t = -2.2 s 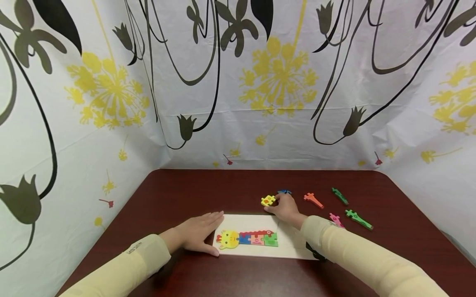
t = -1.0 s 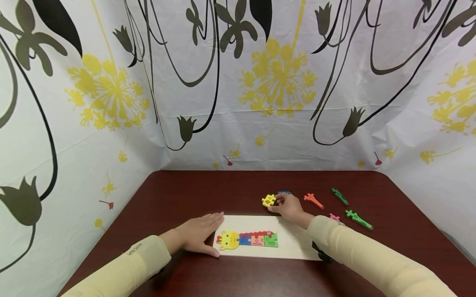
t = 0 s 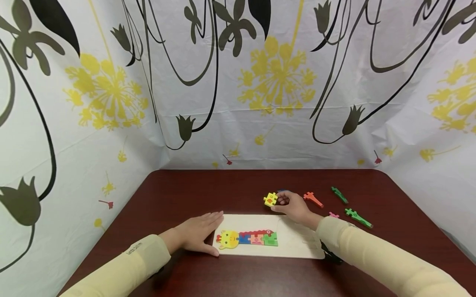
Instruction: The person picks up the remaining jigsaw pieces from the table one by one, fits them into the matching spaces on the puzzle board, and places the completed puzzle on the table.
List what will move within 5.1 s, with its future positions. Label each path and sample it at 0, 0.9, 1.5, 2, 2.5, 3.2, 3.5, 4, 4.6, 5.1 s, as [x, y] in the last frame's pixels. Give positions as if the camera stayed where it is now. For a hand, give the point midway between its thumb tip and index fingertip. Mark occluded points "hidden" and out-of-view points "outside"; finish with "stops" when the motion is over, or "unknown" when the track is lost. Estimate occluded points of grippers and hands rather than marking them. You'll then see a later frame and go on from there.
yellow jigsaw piece: [271, 199] [280, 207] [281, 218] [282, 225] [283, 231] [283, 235] stops
right hand: [279, 203] [288, 210] [288, 221] [289, 228] [291, 234] [291, 237] stops

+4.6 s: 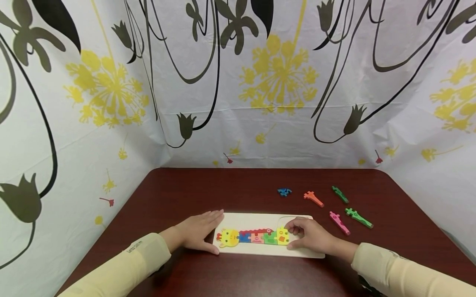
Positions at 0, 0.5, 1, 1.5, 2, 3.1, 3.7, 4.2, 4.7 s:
right hand: [290, 238] [290, 239] [290, 238] [289, 229] [289, 208] [288, 187] [289, 189] stops

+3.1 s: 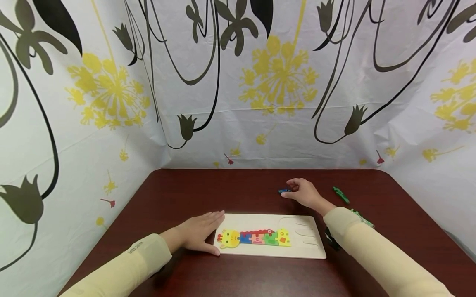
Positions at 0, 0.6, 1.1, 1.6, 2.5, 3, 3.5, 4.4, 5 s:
right hand: [289, 188] [290, 189] [290, 191] [288, 192] [288, 194] [288, 191] [288, 188] [291, 188] [291, 197]

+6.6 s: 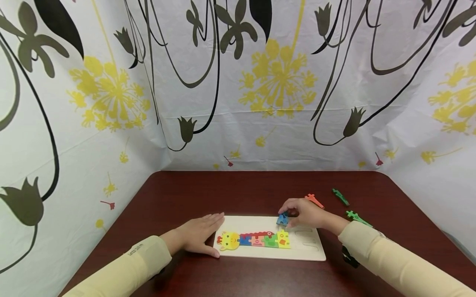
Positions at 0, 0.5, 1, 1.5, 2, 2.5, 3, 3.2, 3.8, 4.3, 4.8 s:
right hand: [286, 220] [286, 224] [286, 224] [286, 226] [286, 225] [286, 226] [287, 224] [289, 220] [295, 210] [303, 204] [313, 202]

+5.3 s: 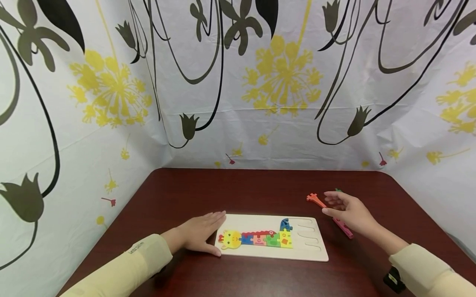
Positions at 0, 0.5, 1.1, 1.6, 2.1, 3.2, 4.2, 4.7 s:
right hand: [328, 201] [338, 207] [353, 214] [358, 220] [358, 230] [352, 234] stops

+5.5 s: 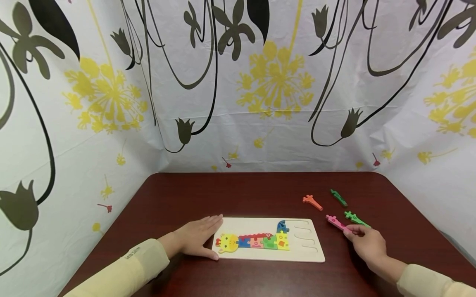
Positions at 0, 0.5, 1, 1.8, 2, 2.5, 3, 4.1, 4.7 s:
pink giraffe leg jigsaw piece: [338, 224] [334, 222] [325, 222] [311, 226] [308, 230] [305, 235] [302, 241] [300, 245] [300, 244]
right hand: [351, 230] [347, 228] [338, 226] [323, 230] [321, 233] [317, 238] [314, 243] [312, 248] [312, 247]

